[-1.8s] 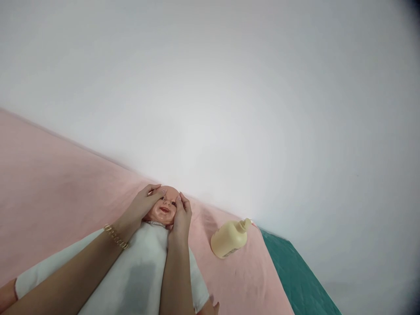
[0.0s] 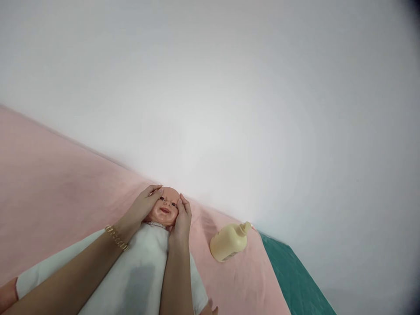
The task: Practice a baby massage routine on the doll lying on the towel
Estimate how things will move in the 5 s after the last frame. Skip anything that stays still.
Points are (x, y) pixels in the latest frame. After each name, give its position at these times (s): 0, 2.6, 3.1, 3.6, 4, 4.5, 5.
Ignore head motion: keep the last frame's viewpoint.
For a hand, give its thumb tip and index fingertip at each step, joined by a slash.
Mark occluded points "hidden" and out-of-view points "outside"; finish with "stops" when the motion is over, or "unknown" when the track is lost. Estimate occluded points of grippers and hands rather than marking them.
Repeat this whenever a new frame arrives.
left hand: (164, 188)/(163, 189) (159, 211)/(154, 192) (157, 209)/(152, 191) unknown
right hand: (179, 199)/(179, 195) (166, 215)/(180, 202) (171, 214)/(180, 202) (174, 211)/(180, 203) (165, 215)/(179, 203) (175, 210)/(180, 202) (179, 210)/(180, 203)

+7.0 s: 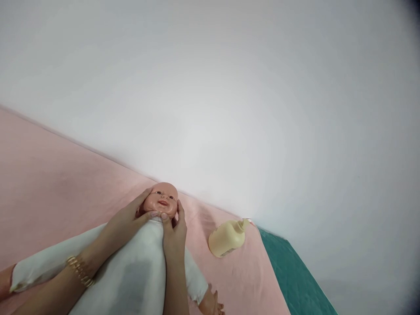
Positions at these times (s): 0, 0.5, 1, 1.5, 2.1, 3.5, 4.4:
left hand: (157, 206)/(153, 189) (151, 201)/(151, 188) (158, 205)/(154, 188) (155, 207)/(150, 188) (148, 199)/(147, 190) (147, 199)/(148, 188) (154, 206)/(151, 188)
right hand: (163, 212)/(177, 199) (177, 208)/(177, 200) (167, 209)/(177, 199) (164, 212)/(177, 199) (177, 208)/(177, 199) (176, 208)/(178, 199) (165, 211)/(178, 199)

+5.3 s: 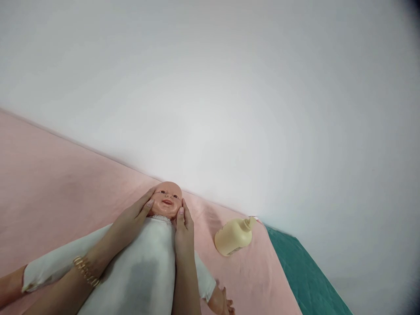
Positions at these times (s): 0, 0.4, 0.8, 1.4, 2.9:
left hand: (153, 198)/(155, 188) (159, 201)/(155, 187) (161, 208)/(155, 189) (155, 202)/(155, 188) (155, 202)/(153, 189)
right hand: (181, 205)/(181, 199) (173, 208)/(181, 199) (168, 212)/(182, 199) (181, 207)/(181, 199) (180, 207)/(181, 198)

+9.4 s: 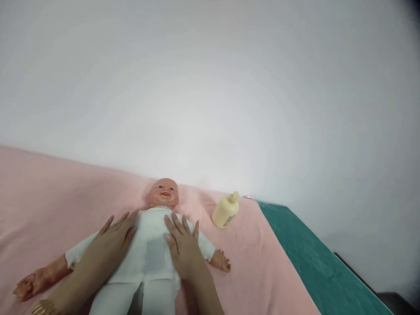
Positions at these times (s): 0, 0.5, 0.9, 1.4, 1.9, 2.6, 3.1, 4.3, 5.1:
left hand: (132, 230)/(139, 218) (159, 266)/(168, 265) (154, 266)/(166, 254) (140, 231)/(149, 218) (120, 234)/(137, 219) (131, 228)/(140, 214) (158, 293)/(176, 278) (128, 231)/(139, 222) (131, 232)/(139, 218)

